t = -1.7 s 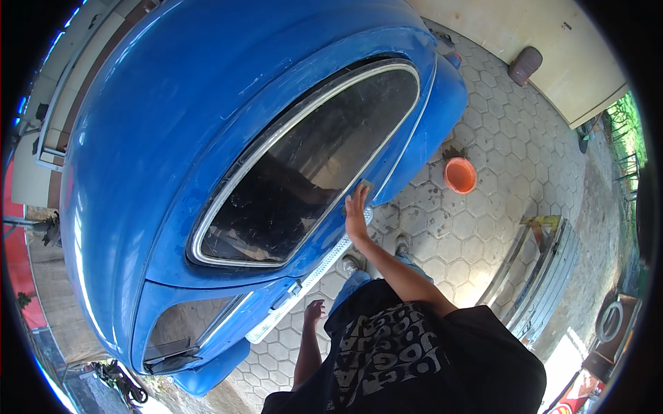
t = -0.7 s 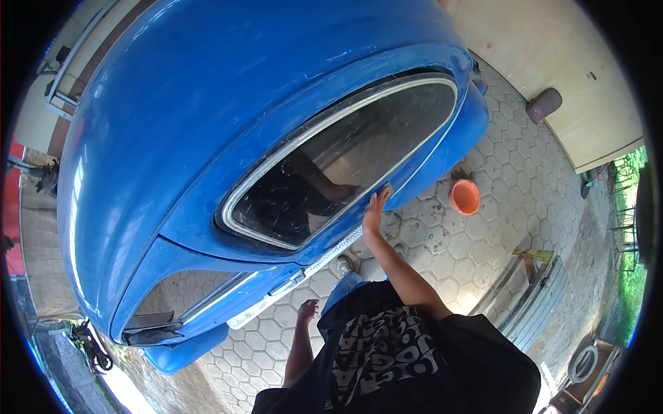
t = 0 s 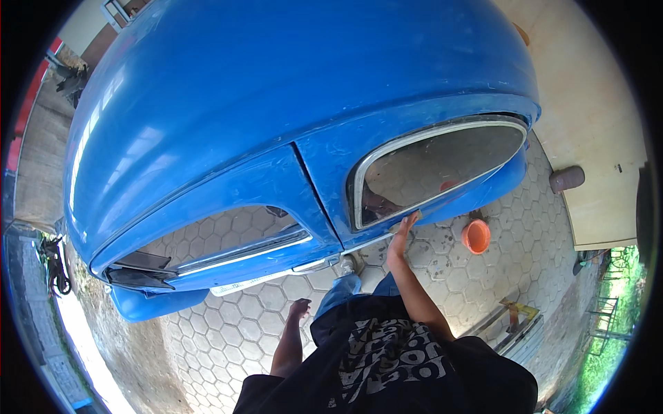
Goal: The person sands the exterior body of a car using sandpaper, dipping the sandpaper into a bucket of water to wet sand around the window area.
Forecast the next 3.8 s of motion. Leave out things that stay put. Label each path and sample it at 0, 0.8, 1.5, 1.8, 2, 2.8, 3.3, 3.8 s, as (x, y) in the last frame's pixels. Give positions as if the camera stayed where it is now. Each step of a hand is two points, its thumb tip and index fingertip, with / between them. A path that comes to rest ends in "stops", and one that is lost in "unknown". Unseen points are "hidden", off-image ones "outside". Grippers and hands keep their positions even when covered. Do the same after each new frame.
gray-green sandpaper sheet: (412, 217) (419, 215) (396, 227) (381, 237) (379, 249) (453, 304) (489, 284) (469, 254)
left hand: (308, 301)/(310, 300) (300, 313)/(303, 312) (277, 317)/(280, 318) (283, 284)/(286, 285) (307, 287)/(306, 286) (452, 297)/(453, 293) (490, 271)/(491, 277) (461, 240)/(460, 239)
right hand: (405, 217)/(417, 212) (421, 210)/(427, 211) (397, 223)/(406, 222) (387, 230)/(393, 230) (386, 247)/(390, 245) (460, 313)/(459, 306) (495, 292)/(492, 285) (471, 255)/(472, 253)

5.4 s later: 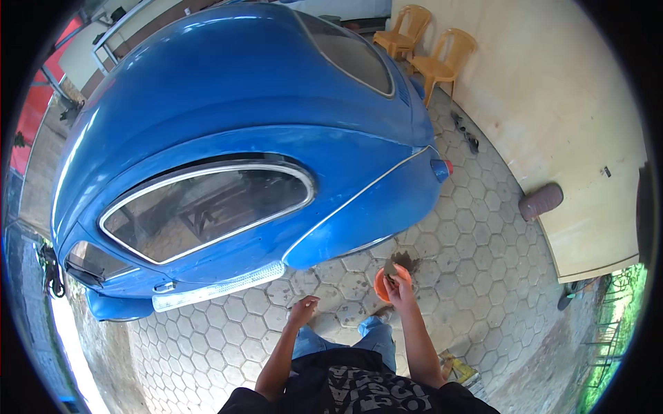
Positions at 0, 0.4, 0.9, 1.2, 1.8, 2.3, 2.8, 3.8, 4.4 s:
gray-green sandpaper sheet: (391, 270) (309, 232) (302, 223) (292, 226) (309, 235) (272, 231) (303, 231) (277, 236) (266, 235)
left hand: (316, 303)/(318, 299) (223, 271)/(227, 265) (211, 257)/(214, 250) (186, 229)/(190, 217) (204, 214)/(207, 200) (194, 208)/(197, 193) stops
right hand: (394, 274)/(392, 272) (310, 231)/(316, 228) (296, 223)/(308, 220) (284, 229)/(296, 224) (289, 231)/(305, 232) (264, 234)/(285, 235) (286, 232)/(300, 231) (268, 236)/(283, 239) (255, 240)/(272, 233)

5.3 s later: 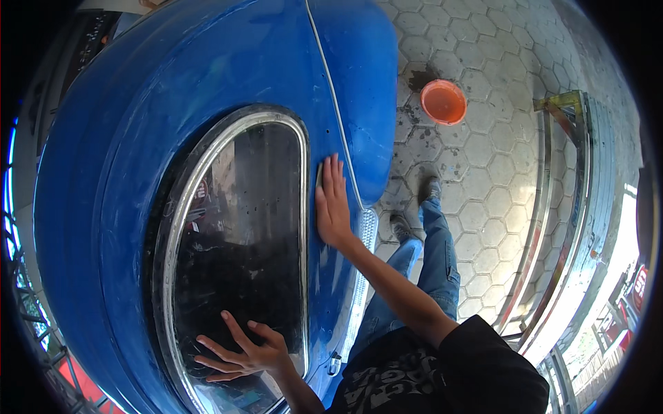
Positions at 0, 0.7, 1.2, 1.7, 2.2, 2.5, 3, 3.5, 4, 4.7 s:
gray-green sandpaper sheet: hidden (315, 202) (333, 158) (318, 189) (319, 114) (320, 123) (313, 114) (324, 203) (343, 249) (339, 238)
left hand: (245, 323)/(224, 311) (243, 325)/(221, 314) (244, 321)/(222, 310) (245, 324)/(222, 313) (249, 323)/(226, 314) (250, 327)/(226, 319) (254, 332)/(228, 325) (257, 323)/(237, 311) (332, 336)/(338, 331) (369, 317)/(372, 313)

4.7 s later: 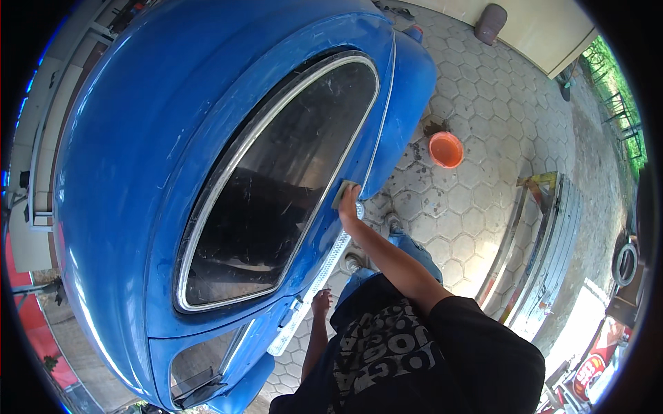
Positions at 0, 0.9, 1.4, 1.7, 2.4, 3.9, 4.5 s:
gray-green sandpaper sheet: (344, 194) (351, 207) (367, 183) (361, 172) (351, 192) (348, 183) (360, 155)
left hand: (329, 290)/(333, 288) (351, 299)/(353, 299) (362, 295)/(365, 294) (363, 297)/(365, 295) (357, 287)/(360, 285) (356, 283)/(357, 282) (354, 277)/(355, 274)
right hand: (349, 182)/(359, 180) (356, 189)/(338, 196) (365, 175)/(350, 179) (361, 163)/(372, 164) (345, 188)/(363, 180) (342, 196)/(353, 175) (348, 172)/(359, 157)

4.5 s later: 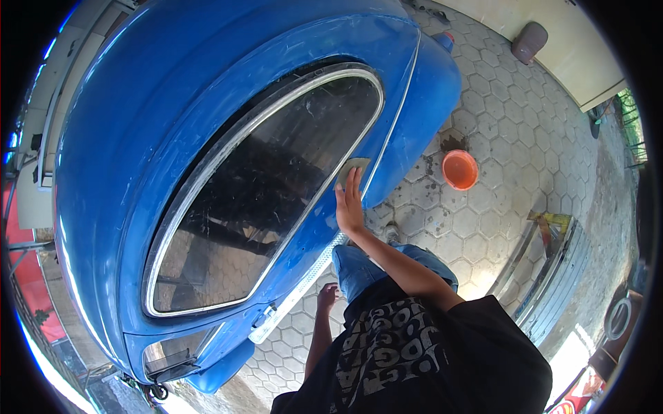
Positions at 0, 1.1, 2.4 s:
gray-green sandpaper sheet: (352, 173) (368, 152) (368, 169)
left hand: (335, 288)/(337, 286) (337, 293)/(340, 291) (347, 319)/(350, 318)
right hand: (335, 192)/(352, 173) (350, 169)/(365, 157) (371, 168)/(378, 155)

